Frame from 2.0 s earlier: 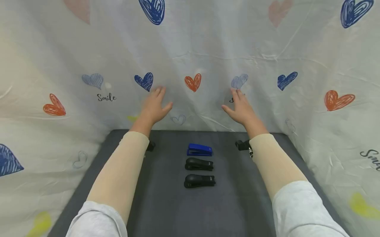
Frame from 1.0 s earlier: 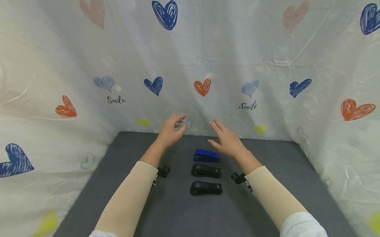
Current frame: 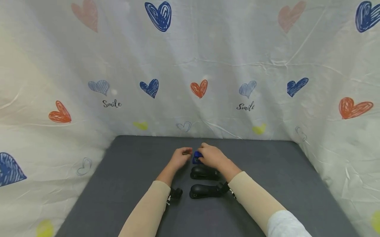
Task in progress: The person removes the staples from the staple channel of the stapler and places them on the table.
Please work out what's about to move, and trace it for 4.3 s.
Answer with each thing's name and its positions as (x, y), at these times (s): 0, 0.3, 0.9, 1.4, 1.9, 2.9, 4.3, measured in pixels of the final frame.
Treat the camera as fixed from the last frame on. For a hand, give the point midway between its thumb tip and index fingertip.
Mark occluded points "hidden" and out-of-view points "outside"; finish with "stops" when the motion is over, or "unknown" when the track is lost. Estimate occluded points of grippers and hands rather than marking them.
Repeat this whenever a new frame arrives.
blue stapler: (198, 157) (197, 156) (196, 157) (196, 157) (202, 157) (209, 160) (215, 160)
left hand: (190, 152) (194, 158) stops
right hand: (197, 155) (197, 156) (196, 156) (196, 156) (202, 151) (215, 147) (232, 155)

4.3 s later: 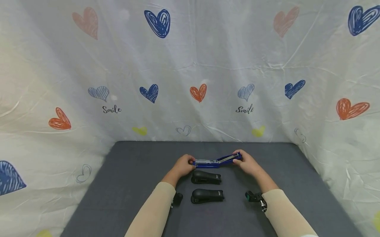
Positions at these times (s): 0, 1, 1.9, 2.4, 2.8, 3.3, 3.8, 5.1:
right hand: (232, 158) (233, 152) (219, 145) (210, 149) (207, 156) (212, 162) (210, 162) (207, 159)

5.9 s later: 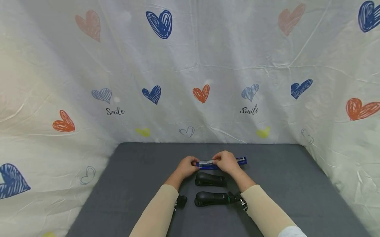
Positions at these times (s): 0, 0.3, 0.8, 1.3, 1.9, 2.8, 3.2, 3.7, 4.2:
silver strip of staples: (210, 161) (211, 160) (212, 158) (218, 155) (226, 152) (239, 152) (245, 153) (252, 157) (253, 163)
right hand: (212, 161) (213, 160) (215, 158) (220, 155) (228, 153) (241, 153) (247, 154) (255, 158) (256, 163)

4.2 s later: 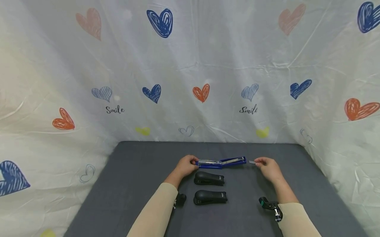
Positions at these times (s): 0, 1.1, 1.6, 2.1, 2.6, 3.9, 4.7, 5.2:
right hand: (255, 163) (253, 166) (254, 165) (254, 159) (248, 152) (221, 148) (208, 156) (206, 162)

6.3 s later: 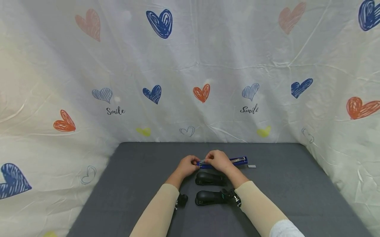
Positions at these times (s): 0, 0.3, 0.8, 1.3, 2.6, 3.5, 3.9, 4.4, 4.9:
blue stapler: (214, 165) (214, 165) (213, 165) (217, 164) (221, 165) stops
silver strip of staples: (202, 161) (202, 161) (203, 161) (205, 158) (222, 152) (242, 151) (249, 153) (259, 159) (265, 165)
right hand: (204, 161) (203, 159) (203, 160) (206, 157) (225, 152) (244, 151) (251, 154) (262, 159) (268, 166)

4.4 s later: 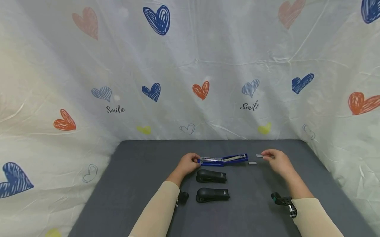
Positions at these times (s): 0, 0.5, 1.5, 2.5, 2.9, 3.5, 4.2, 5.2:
silver strip of staples: (259, 156) (265, 162) stops
left hand: (198, 162) (199, 162) (198, 162) (198, 162) (198, 162) (198, 162) (199, 162) (196, 172)
right hand: (262, 157) (269, 163) (267, 163) (253, 149) (243, 150) (220, 157) (203, 175) (203, 175)

